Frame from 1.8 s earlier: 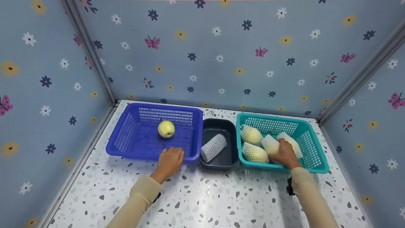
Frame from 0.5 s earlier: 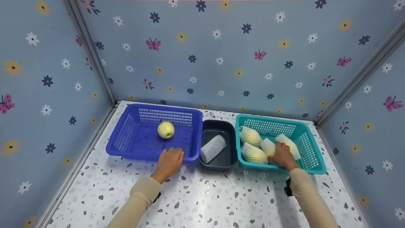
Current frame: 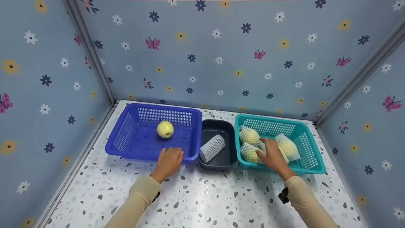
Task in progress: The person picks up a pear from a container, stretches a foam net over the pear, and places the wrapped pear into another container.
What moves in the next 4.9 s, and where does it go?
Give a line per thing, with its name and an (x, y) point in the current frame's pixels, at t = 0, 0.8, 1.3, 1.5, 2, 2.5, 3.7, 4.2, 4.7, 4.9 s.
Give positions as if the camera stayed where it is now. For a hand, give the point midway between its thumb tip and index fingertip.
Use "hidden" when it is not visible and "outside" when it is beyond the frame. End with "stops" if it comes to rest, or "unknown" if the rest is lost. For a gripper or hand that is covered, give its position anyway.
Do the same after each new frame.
left hand: (178, 150) (178, 151) (176, 146) (173, 141) (163, 119) (159, 112) (166, 127) unknown
right hand: (254, 142) (240, 158) stops

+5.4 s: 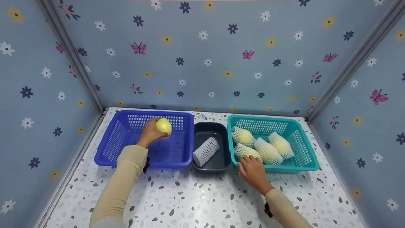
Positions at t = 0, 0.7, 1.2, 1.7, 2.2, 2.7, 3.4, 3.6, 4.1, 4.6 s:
yellow pear: (163, 127) (178, 132) (189, 142) (203, 159) (206, 163) (207, 164) (210, 166) (211, 167) (211, 169) (211, 174)
left hand: (160, 124) (175, 130) (186, 140) (198, 156) (202, 161) (203, 162) (206, 163) (207, 164) (207, 166) (207, 171)
right hand: (234, 160) (234, 160) (235, 161) (235, 160) (235, 161) (234, 155) (208, 161) (207, 163) (207, 165) (207, 170)

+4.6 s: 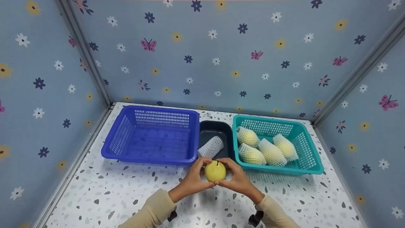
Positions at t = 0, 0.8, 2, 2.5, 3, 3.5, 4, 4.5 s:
yellow pear: (215, 172) (213, 180) (213, 183) (212, 184) stops
left hand: (211, 169) (208, 177) (208, 180) (208, 182) (208, 183) stops
right hand: (211, 168) (208, 175) (208, 179) (208, 180) (207, 182) (208, 179) (209, 154) (201, 149)

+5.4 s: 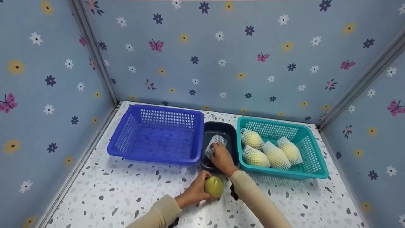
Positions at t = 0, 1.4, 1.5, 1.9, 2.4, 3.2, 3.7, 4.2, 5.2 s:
white foam net sleeve: (215, 144) (228, 157) (228, 160) (228, 163) (224, 165) (211, 164) (216, 172) (216, 169) (215, 184)
left hand: (207, 184) (208, 184) (208, 184) (208, 180) (202, 156) (205, 152) unknown
right hand: (207, 147) (234, 148) (234, 150) (235, 154) (232, 156) (230, 154) (217, 160) (218, 160) (217, 172)

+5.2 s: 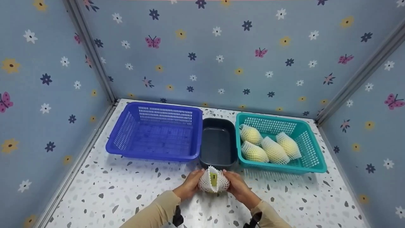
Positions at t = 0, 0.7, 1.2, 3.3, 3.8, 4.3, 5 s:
yellow pear: (214, 181) (215, 182) (212, 184) (213, 173) (215, 173) (217, 174) (239, 148)
white foam net sleeve: (214, 180) (214, 182) (212, 183) (213, 172) (215, 172) (217, 172) (238, 146)
right hand: (216, 168) (218, 173) (216, 174) (218, 166) (220, 165) (212, 171) (234, 147)

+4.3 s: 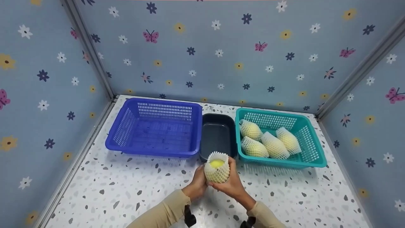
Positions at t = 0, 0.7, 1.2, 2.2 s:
yellow pear: (217, 169) (239, 143) (258, 131) (260, 129)
white foam net sleeve: (217, 167) (238, 141) (256, 130) (258, 127)
left hand: (207, 159) (212, 156) (190, 139) (184, 144)
right hand: (212, 167) (234, 143) (253, 129) (257, 127)

